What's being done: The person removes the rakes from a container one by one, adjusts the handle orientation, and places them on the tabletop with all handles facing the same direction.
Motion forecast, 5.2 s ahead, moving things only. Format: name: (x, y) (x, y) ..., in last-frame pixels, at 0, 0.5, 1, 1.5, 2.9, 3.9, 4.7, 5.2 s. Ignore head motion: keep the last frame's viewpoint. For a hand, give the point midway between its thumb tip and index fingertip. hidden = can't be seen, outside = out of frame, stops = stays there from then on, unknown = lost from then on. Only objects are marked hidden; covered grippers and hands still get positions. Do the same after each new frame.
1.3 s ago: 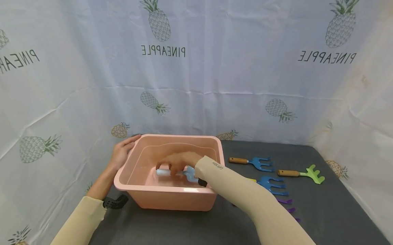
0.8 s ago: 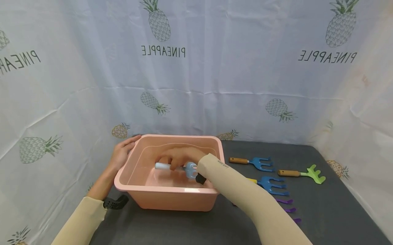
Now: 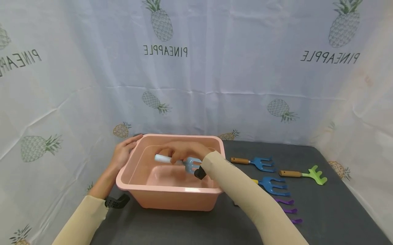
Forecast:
light blue hand rake: (181, 163) (181, 158) (182, 152) (183, 147) (212, 137) (255, 146) (289, 163) (308, 178)
right hand: (163, 160) (163, 155) (162, 149) (162, 143) (190, 131) (232, 141) (267, 158) (285, 174)

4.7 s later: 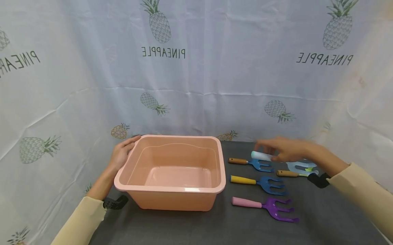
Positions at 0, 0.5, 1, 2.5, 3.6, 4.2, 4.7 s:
light blue hand rake: (284, 162) (303, 177) (314, 185) (322, 198) stops
right hand: (264, 158) (281, 173) (295, 184) (306, 197) (303, 197) (289, 164) (270, 149)

